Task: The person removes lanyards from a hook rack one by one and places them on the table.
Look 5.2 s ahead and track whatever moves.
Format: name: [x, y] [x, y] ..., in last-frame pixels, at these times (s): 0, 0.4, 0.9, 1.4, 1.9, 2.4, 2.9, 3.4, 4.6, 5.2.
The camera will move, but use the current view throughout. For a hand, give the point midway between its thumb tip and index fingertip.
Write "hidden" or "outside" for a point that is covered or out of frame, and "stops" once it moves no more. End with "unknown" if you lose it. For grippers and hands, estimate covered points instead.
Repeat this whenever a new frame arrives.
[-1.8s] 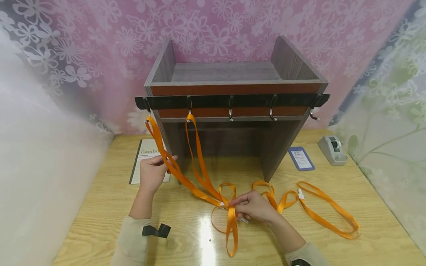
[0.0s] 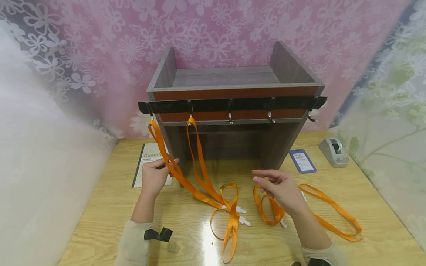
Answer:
orange lanyard with white clip: [201, 166] [201, 166] [201, 166] [201, 166] [201, 166] [201, 166] [201, 166] [203, 164] [203, 152] [182, 144]
left hand: [183, 161] [182, 161] [182, 161] [176, 166] [178, 175] [187, 167] [202, 156] [208, 157] [214, 152] [197, 145]
right hand: [258, 177] [273, 170] [286, 163] [289, 154] stops

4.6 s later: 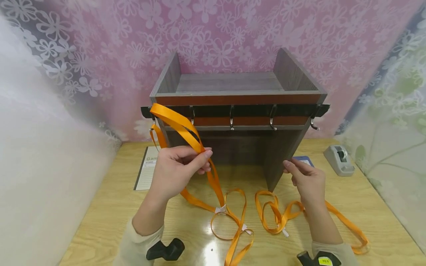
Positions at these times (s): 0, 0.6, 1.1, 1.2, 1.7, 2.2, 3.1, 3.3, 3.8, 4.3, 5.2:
orange lanyard with white clip: [204, 157] [183, 148] [154, 171] [154, 174] [147, 187] [168, 198] [178, 215] [180, 218] [179, 223] [180, 226] [185, 226]
left hand: [215, 157] [197, 150] [169, 180] [167, 184] [163, 197] [178, 203] [186, 211] [189, 211] [193, 216] [195, 222] [196, 226]

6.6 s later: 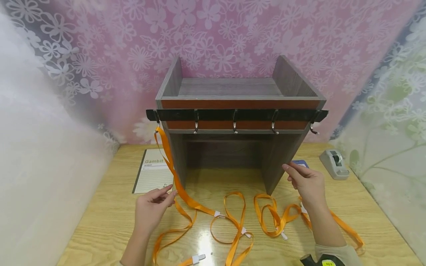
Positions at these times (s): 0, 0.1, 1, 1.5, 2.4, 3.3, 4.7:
orange lanyard with white clip: [177, 183] [177, 183] [179, 179] [177, 177] [170, 154] [146, 157] [124, 217]
left hand: [180, 190] [181, 187] [182, 171] [179, 168] [180, 158] [145, 153] [110, 206]

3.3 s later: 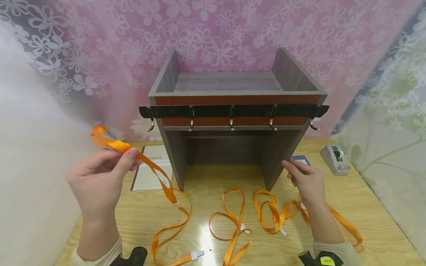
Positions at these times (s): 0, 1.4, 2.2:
orange lanyard with white clip: [140, 157] [120, 216] [140, 223]
left hand: [138, 153] [106, 205] [127, 221]

